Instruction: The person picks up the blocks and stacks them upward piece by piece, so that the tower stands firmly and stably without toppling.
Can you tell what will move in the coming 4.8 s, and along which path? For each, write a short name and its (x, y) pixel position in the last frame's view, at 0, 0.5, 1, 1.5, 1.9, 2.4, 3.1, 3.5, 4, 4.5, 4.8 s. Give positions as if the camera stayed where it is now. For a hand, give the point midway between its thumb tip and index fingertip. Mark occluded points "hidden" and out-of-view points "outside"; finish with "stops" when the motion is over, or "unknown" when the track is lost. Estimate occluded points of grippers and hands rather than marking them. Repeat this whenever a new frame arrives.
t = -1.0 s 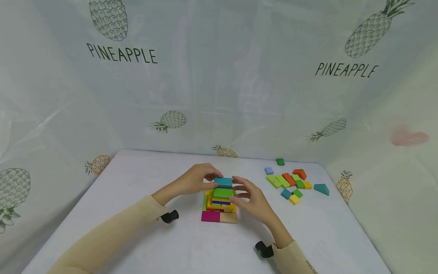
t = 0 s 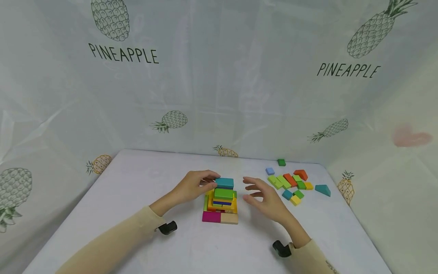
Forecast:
lime green rectangular block: (275, 182) (274, 181) (271, 183) (270, 184) (269, 185) (264, 189) (237, 190) (227, 193) stops
right hand: (245, 190) (276, 183) (274, 185) (273, 187) (272, 188) (268, 190) (240, 195) (229, 199) stops

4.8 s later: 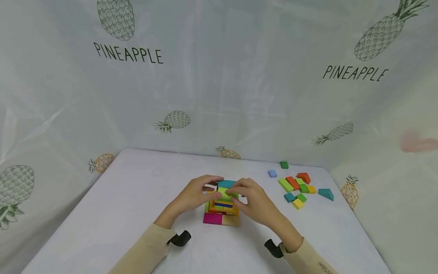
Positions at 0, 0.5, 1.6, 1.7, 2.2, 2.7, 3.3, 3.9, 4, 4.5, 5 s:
lime green rectangular block: (286, 185) (285, 184) (281, 185) (280, 185) (276, 184) (238, 181) (229, 182) stops
right hand: (230, 199) (280, 182) (285, 189) (285, 189) (280, 186) (243, 186) (233, 187) (231, 187) (231, 187) (231, 187) (264, 175)

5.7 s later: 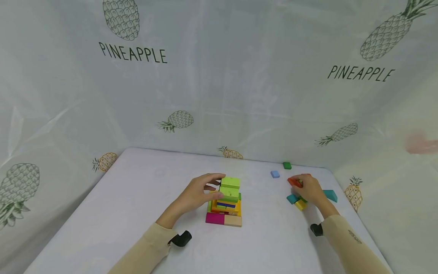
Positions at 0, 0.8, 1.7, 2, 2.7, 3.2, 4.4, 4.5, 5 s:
orange rectangular block: (294, 183) (281, 182) (234, 191) (231, 189) stops
right hand: (296, 186) (284, 185) (236, 194) (233, 195) (235, 190) (234, 190) (235, 192) (237, 191) (278, 181)

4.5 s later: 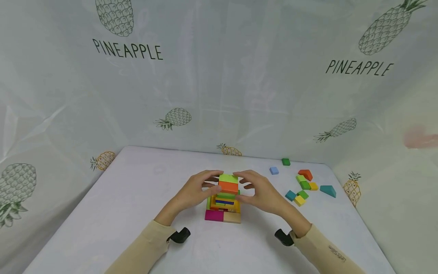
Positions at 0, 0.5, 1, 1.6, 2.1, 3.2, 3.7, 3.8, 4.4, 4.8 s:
light blue square block: (274, 170) (274, 170) (274, 170) (274, 172) (254, 167) (224, 175) stops
right hand: (235, 188) (276, 178) (278, 173) (276, 175) (254, 171) (224, 178) (279, 168) (287, 167) (287, 166) (283, 168)

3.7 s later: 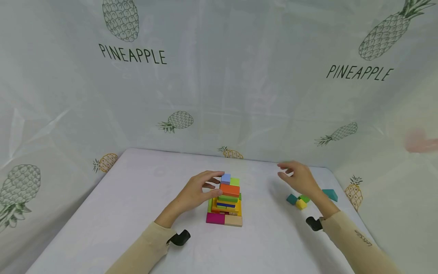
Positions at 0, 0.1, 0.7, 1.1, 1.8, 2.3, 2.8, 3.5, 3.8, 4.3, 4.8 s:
dark green square block: (287, 164) (287, 164) (286, 166) (282, 170) (265, 174) (238, 178) stops
teal square block: (292, 199) (292, 199) (292, 199) (292, 199) (292, 199) (292, 199) (292, 199) (292, 199) (291, 199) (285, 200) (247, 188)
right hand: (280, 171) (289, 170) (289, 169) (284, 171) (267, 177) (238, 182) (235, 183) (294, 201) (295, 203) (290, 202) (250, 192)

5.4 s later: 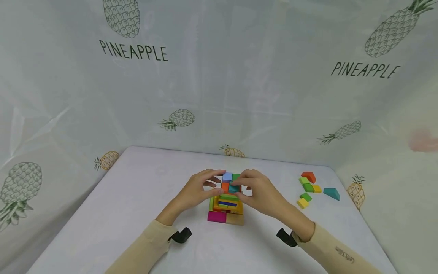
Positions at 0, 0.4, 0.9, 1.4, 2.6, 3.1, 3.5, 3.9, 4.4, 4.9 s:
yellow square block: (303, 202) (303, 202) (303, 202) (303, 202) (302, 202) (300, 205) (288, 197) (249, 192) (239, 186) (238, 186)
right hand: (234, 194) (235, 195) (230, 193) (236, 191) (307, 209) (305, 210) (292, 203) (251, 197) (241, 188) (238, 187)

